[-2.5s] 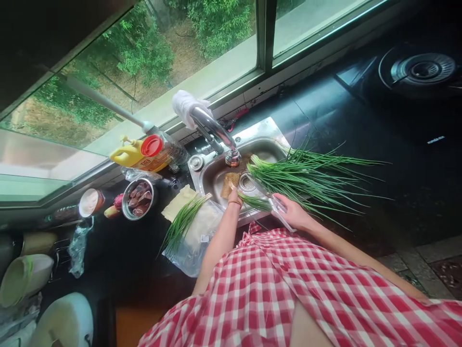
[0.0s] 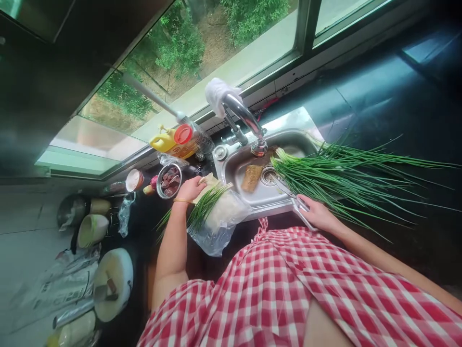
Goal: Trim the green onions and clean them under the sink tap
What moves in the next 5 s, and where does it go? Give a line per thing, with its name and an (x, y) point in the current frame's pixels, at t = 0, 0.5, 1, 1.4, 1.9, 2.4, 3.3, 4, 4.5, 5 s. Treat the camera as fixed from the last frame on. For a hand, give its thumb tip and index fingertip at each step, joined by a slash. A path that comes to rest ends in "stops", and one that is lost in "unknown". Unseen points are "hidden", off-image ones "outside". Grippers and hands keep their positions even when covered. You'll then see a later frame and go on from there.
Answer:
metal kitchen scissors: (295, 202) (306, 200) (312, 202) (287, 201) (288, 207) (286, 207) (301, 205) (328, 199) (304, 201) (293, 214)
small bunch of green onions: hidden hidden (263, 175) (243, 207) (250, 219) (250, 215) (202, 200) hidden hidden hidden
bunch of green onions: hidden hidden hidden hidden hidden hidden hidden (297, 169) (215, 197) (236, 216)
left hand: (208, 186)/(204, 187) (261, 167)/(262, 167) (258, 151)/(259, 152) (253, 170)/(255, 175) (262, 182)/(266, 183) (264, 181)/(265, 187) (203, 182)/(198, 181) (287, 147)/(288, 152) (234, 161)/(232, 164) (250, 188)/(255, 187)
right hand: (295, 208)/(294, 196) (305, 210)/(306, 192) (308, 212)/(310, 193) (285, 216)/(278, 197) (287, 215)/(277, 202) (281, 215)/(277, 209) (300, 214)/(298, 196) (324, 214)/(326, 194) (300, 216)/(297, 192) (294, 231)/(284, 206)

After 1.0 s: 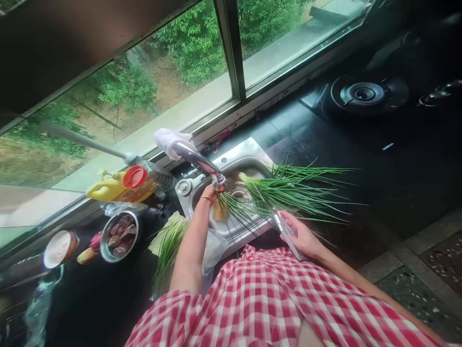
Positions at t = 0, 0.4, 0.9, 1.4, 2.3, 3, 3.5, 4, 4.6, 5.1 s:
metal kitchen scissors: (279, 223) (258, 228) (261, 233) (259, 233) (272, 228) (290, 217) (273, 225) (267, 239) (263, 241) (255, 235)
small bunch of green onions: (232, 203) (218, 248) (228, 261) (227, 254) (169, 250) hidden hidden hidden hidden hidden
bunch of green onions: hidden hidden hidden hidden hidden (261, 191) (184, 245) (211, 262) (218, 260) (213, 251)
left hand: (223, 181)/(224, 182) (220, 205)/(224, 208) (231, 215)/(236, 214) (234, 212)/(237, 217) (168, 227)/(162, 227) (248, 173)/(249, 177) (199, 199)/(199, 202) (221, 225)/(226, 220) (234, 233)/(237, 232) (229, 216)/(234, 222)
right hand: (278, 235)/(275, 213) (260, 245)/(250, 224) (262, 244)/(251, 230) (257, 244)/(252, 237) (272, 237)/(267, 218) (291, 232)/(288, 211) (272, 242)/(265, 216) (272, 259)/(258, 233) (264, 255)/(253, 239) (253, 246)/(247, 233)

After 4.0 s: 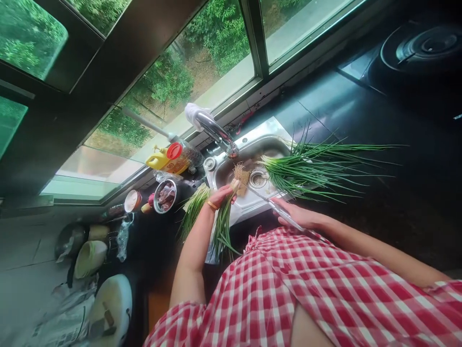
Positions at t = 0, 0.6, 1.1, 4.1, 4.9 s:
metal kitchen scissors: (274, 206) (271, 208) (265, 204) (294, 190) (274, 198)
left hand: (234, 188)/(240, 188) (243, 195)/(248, 198) (242, 184)/(248, 192) unknown
right hand: (276, 221)/(267, 201) (269, 217)/(262, 206) (261, 210)/(259, 202) (291, 199)/(292, 186) (275, 210)/(272, 196)

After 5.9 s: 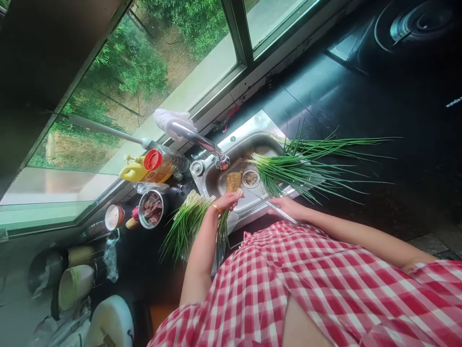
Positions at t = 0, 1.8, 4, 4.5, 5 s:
metal kitchen scissors: (271, 205) (280, 196) (294, 175) (294, 188) (287, 191)
thick bunch of green onions: hidden hidden (271, 171) (272, 173) (251, 185)
left hand: (244, 195)/(246, 199) (230, 168)/(229, 170) (224, 181)/(225, 177) (259, 156)/(253, 156) (226, 162)/(231, 159)
right hand: (267, 212)/(265, 206) (280, 207)/(277, 190) (295, 189)/(295, 169) (296, 202)/(296, 183) (284, 199)/(282, 183)

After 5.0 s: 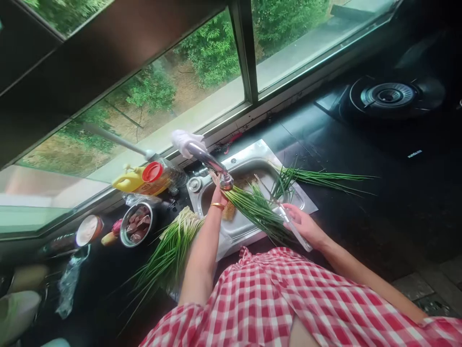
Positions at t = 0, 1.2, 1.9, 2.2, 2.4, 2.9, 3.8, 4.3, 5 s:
metal kitchen scissors: (284, 216) (256, 230) (264, 219) (268, 220) (268, 221) (269, 218) (273, 216) stops
thick bunch of green onions: (251, 207) (232, 254) (233, 239) (236, 236) (237, 234) (237, 234) (240, 237) stops
left hand: (226, 182)/(230, 179) (233, 206)/(235, 210) (236, 201)/(239, 206) (234, 199)/(239, 205) (236, 200)/(238, 201) (236, 200)/(244, 204) (243, 203)/(249, 210) (244, 205)/(250, 211) (249, 207)/(253, 212)
right hand: (282, 224)/(280, 208) (252, 236)/(254, 233) (262, 228)/(261, 217) (268, 231)/(266, 217) (268, 233)/(265, 220) (277, 227)/(269, 212) (274, 223)/(270, 217) (277, 227)/(274, 215) (275, 228)/(271, 218)

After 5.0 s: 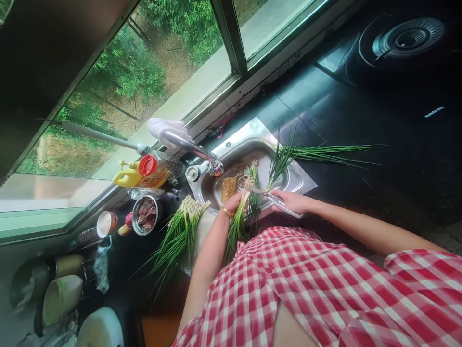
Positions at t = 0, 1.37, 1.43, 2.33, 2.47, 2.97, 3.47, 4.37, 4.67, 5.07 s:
metal kitchen scissors: (273, 199) (279, 206) (282, 207) (291, 197) (290, 195) (290, 194) (286, 195) (272, 197) (279, 194) (281, 200)
thick bunch of green onions: (238, 222) (178, 235) (186, 234) hidden hidden hidden hidden hidden hidden hidden
single green onion: hidden (225, 225) (225, 225) (205, 220) (176, 230) hidden hidden hidden hidden hidden
few thin green onion stalks: hidden hidden hidden hidden hidden hidden hidden (234, 207) (187, 209) (176, 235)
left hand: (246, 190)/(250, 195) (173, 209)/(172, 214) (178, 209)/(176, 213) (205, 204)/(203, 194) (182, 211)/(180, 200) (241, 180)/(244, 177) unknown
right hand: (272, 208)/(269, 199) (277, 213)/(278, 205) (279, 213)/(280, 204) (288, 205)/(291, 194) (288, 204)/(290, 193) (288, 202)/(289, 191) (285, 203)/(287, 194) (268, 202)/(267, 197) (280, 201)/(280, 192) (279, 207)/(279, 198)

